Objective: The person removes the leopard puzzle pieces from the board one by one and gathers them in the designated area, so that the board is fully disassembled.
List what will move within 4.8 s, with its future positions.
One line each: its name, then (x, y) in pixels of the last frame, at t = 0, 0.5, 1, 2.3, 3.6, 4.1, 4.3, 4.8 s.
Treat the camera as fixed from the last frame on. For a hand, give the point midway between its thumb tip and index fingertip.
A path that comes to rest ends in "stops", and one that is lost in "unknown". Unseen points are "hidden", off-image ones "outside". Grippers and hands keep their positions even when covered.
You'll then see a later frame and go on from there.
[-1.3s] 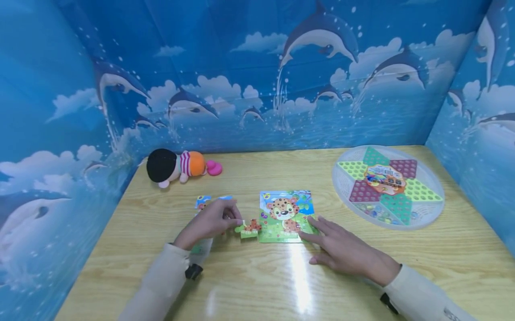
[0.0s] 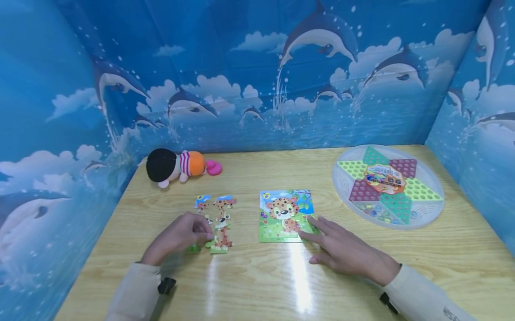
blue corner puzzle piece: (303, 196) (303, 196) (303, 196) (303, 197) (274, 199) (247, 200) (242, 201) (243, 202)
left hand: (209, 237) (224, 227) (262, 212) (295, 207) (268, 204) (242, 204) (237, 204) (237, 204)

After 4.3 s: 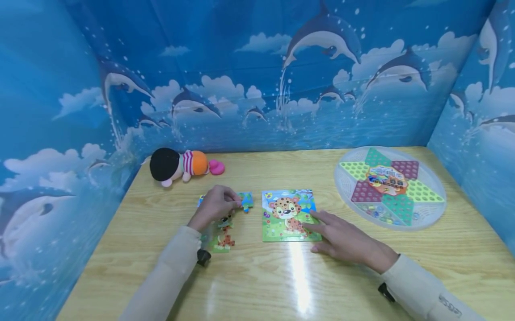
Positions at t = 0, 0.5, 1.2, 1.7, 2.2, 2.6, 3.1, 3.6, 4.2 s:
blue-green edge puzzle piece: (307, 210) (307, 210) (307, 210) (307, 210) (306, 212) (306, 212) (305, 213) (297, 214) (260, 214)
left hand: (240, 204) (240, 204) (255, 203) (285, 212) (292, 216) (292, 216) (292, 213) (284, 209) (250, 210)

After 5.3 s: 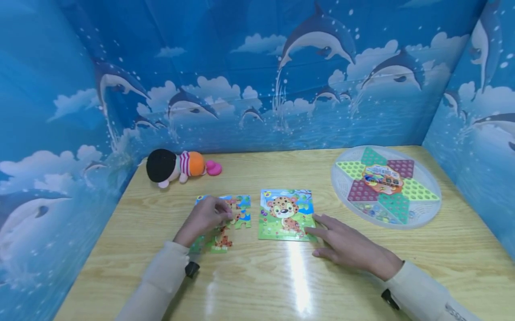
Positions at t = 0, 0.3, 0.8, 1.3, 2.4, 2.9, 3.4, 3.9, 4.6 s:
green corner puzzle piece: (304, 231) (304, 231) (304, 231) (304, 231) (304, 227) (295, 225) (265, 228) (243, 238) hidden
left hand: (231, 217) (240, 214) (270, 217) (294, 223) (296, 223) (283, 218) (256, 221) (235, 231) unknown

